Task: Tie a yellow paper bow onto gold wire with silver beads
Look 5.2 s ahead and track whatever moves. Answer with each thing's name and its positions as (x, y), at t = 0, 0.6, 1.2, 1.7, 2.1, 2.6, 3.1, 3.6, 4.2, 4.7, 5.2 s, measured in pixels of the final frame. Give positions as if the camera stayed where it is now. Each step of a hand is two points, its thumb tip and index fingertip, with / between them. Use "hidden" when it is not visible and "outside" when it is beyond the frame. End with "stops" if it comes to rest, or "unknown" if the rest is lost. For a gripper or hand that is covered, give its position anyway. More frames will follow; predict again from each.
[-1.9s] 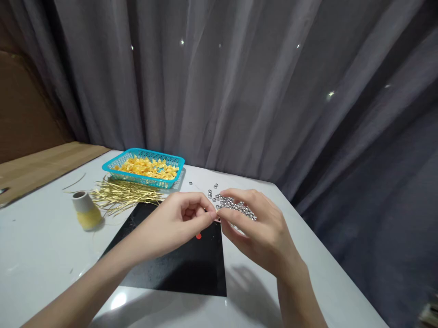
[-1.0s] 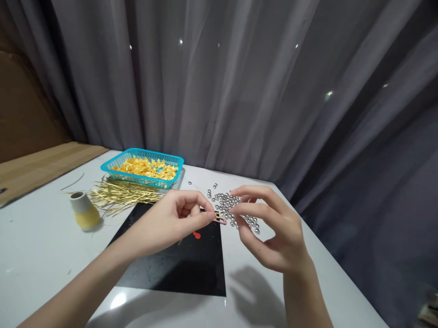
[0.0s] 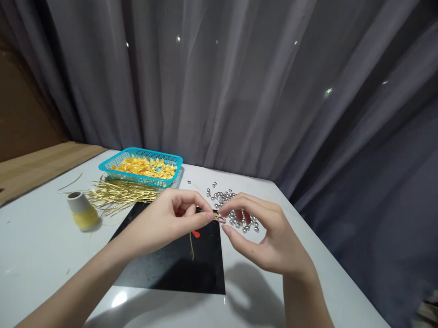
left hand: (216, 214)/(212, 224) (217, 213)/(213, 222) (216, 208)/(211, 217) (217, 210)/(213, 218) (215, 210)/(211, 222) (213, 219)/(213, 228) (212, 225)/(211, 235) (211, 224)/(208, 234) (210, 220)/(206, 230) stops
right hand: (229, 225)/(224, 221) (235, 213)/(231, 213) (225, 213)/(220, 216) (229, 209)/(223, 216) (224, 220)/(222, 211) (221, 228)/(221, 220) (224, 226)/(226, 221) (223, 228)/(227, 224) (230, 215)/(229, 210) (222, 222)/(227, 224) (224, 222)/(231, 224)

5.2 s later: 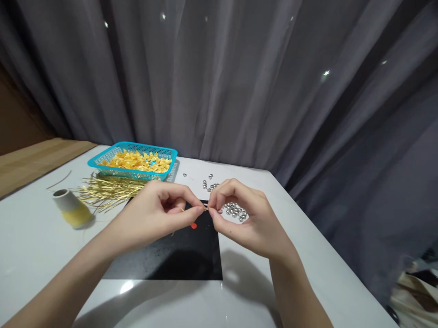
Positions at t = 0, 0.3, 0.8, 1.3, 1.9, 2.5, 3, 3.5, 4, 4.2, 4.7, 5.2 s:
gold wire: (189, 210) (185, 211) (187, 210) (183, 210) (183, 208) (182, 206) stops
left hand: (199, 210)/(198, 219) (200, 208)/(197, 218) (200, 208)/(198, 218) (201, 206)/(197, 218) (200, 204)/(196, 214) (196, 202)/(190, 211) (196, 203)/(190, 212) (195, 201)/(189, 211) stops
right hand: (216, 212)/(221, 214) (218, 214)/(224, 214) (213, 212)/(220, 211) (215, 214)/(222, 208) (215, 212)/(224, 211) (219, 209)/(225, 209) (215, 210)/(222, 209) (221, 208)/(228, 208) (216, 210)/(221, 209) (218, 210)/(221, 211) (219, 211)/(222, 212) (219, 213)/(218, 211)

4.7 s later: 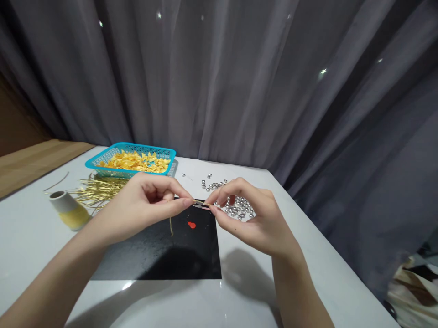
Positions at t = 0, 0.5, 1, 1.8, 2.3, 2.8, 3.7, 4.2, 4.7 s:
gold wire: (178, 204) (179, 204) (177, 204) (172, 198) (166, 194) (130, 150) (130, 154) (131, 158) (132, 158)
left hand: (194, 199)/(187, 208) (193, 199)/(187, 208) (192, 201)/(186, 210) (185, 193)/(175, 204) (186, 184)/(179, 193) (141, 143)/(140, 148) (143, 145)/(144, 149) stops
right hand: (218, 210)/(221, 211) (218, 212)/(217, 210) (221, 211)/(218, 209) (223, 199)/(221, 190) (166, 224)/(163, 225) (166, 235)/(168, 233) (173, 236)/(176, 232) (176, 237)/(179, 227) (178, 238)/(180, 227)

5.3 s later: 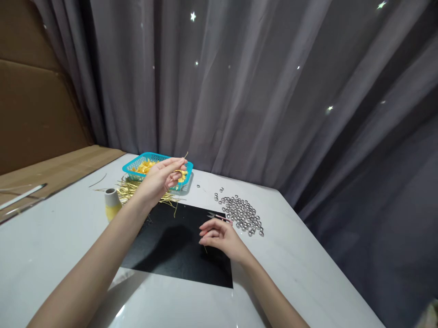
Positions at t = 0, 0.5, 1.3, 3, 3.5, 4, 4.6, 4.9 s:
gold wire: (179, 169) (188, 177) (201, 215) (179, 267) (188, 271) stops
left hand: (190, 162)/(186, 163) (198, 171)/(195, 174) (223, 204)/(217, 212) (170, 258)/(154, 277) (198, 268)/(203, 265) (196, 281)/(202, 272) (198, 274)/(200, 278) (199, 273)/(200, 277)
right hand: (200, 243)/(202, 230) (200, 250)/(203, 239) (207, 241)/(210, 237) (214, 252)/(212, 255) (208, 284)/(208, 279) (207, 278)/(207, 280) (214, 276)/(209, 279) (215, 276)/(210, 278)

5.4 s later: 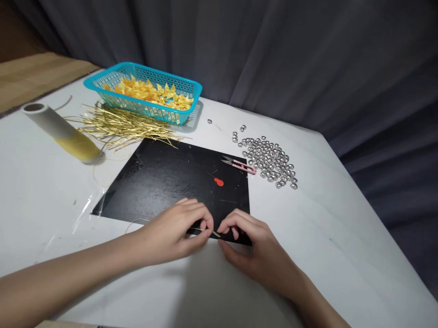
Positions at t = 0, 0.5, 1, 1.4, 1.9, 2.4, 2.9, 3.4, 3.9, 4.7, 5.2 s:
gold wire: (197, 229) (197, 229) (197, 231) (197, 230) (199, 229) (198, 227) (198, 224) (198, 225) (183, 210) (152, 192) (163, 198)
red needle threader: (219, 181) (219, 181) (219, 181) (219, 181) (219, 181) (219, 181) (219, 181) (219, 181) (219, 181) (213, 193) (208, 204)
left hand: (208, 229)/(209, 235) (209, 229)/(209, 235) (209, 234)/(211, 235) (214, 235)/(213, 239) (212, 231)/(210, 237) (212, 231)/(210, 236) (211, 227)/(209, 235) (211, 229)/(211, 236) (221, 219)/(215, 224) (179, 170)/(175, 181) (178, 182)/(181, 195)
right hand: (230, 241)/(222, 237) (227, 237)/(222, 239) (227, 236)/(224, 241) (225, 235)/(223, 240) (220, 234)/(219, 232) (224, 226)/(223, 234) (227, 224)/(226, 240) (223, 223)/(221, 233) (241, 208)/(237, 219) (230, 179)/(222, 182) (207, 190)/(215, 195)

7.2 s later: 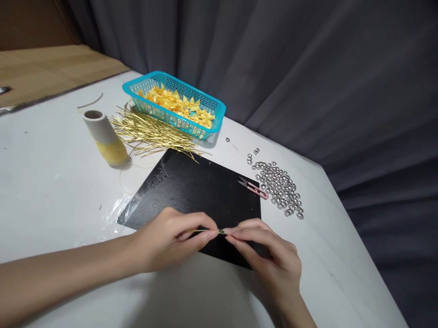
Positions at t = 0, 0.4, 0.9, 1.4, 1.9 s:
left hand: (209, 232)/(214, 237) (209, 234)/(213, 237) (209, 229)/(213, 235) (210, 235)/(213, 238) (211, 242)/(213, 245)
right hand: (232, 239)/(233, 237) (233, 236)/(235, 236) (236, 232)/(241, 235) (246, 213)/(245, 214) (245, 204)/(246, 207)

